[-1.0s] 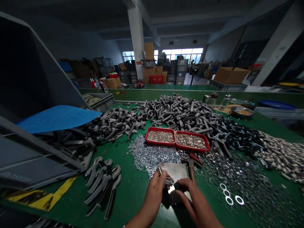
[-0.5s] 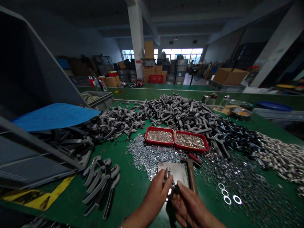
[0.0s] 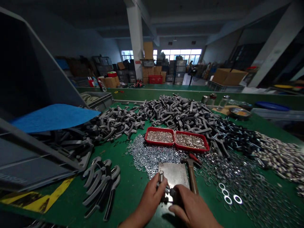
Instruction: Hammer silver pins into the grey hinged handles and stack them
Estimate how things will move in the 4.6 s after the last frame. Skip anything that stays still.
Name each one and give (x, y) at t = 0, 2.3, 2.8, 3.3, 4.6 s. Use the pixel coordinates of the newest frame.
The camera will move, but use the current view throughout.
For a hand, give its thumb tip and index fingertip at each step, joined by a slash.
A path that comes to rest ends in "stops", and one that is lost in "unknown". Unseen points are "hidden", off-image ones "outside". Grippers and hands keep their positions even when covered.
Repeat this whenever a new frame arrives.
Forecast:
grey handle with metal plunger: (166, 189) (171, 177) (171, 177) (171, 177) (172, 180)
left hand: (166, 178)/(168, 184) (184, 149)/(184, 148) (183, 139)/(183, 137) (179, 142)/(181, 143) (173, 192)/(171, 162)

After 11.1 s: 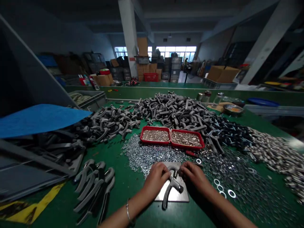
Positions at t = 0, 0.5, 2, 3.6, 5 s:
grey handle with metal plunger: (172, 186) (172, 186) (174, 175) (162, 179) (162, 179)
left hand: (168, 172)/(167, 175) (167, 172)/(168, 175) (171, 183)/(172, 170) (155, 133)/(153, 131) outside
right hand: (181, 167)/(182, 173) (179, 168)/(178, 172) (206, 181)/(207, 188) (161, 136)/(163, 137) (167, 139)/(168, 140)

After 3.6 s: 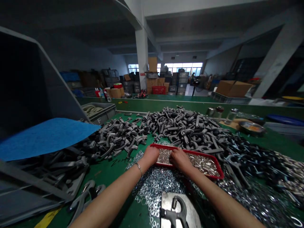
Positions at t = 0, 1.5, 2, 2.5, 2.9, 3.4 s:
grey handle with metal plunger: (171, 216) (171, 216) (171, 216) (171, 216) (172, 227) (173, 225)
grey hooked handle half: (183, 213) (183, 213) (183, 213) (185, 216) (184, 216) (185, 221)
left hand: (163, 153)/(161, 149) outside unknown
right hand: (170, 157)/(173, 158) (177, 162)/(178, 163) (204, 206)/(205, 210) (180, 215)/(179, 218) (181, 215)/(179, 221) outside/(197, 223)

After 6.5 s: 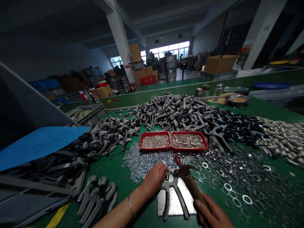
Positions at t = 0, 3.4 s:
grey handle with metal plunger: (167, 189) (104, 203)
grey hooked handle half: (176, 187) (110, 197)
left hand: (167, 172)/(168, 175) (97, 206)/(105, 203)
right hand: (196, 199)/(195, 204) (111, 206)/(115, 187)

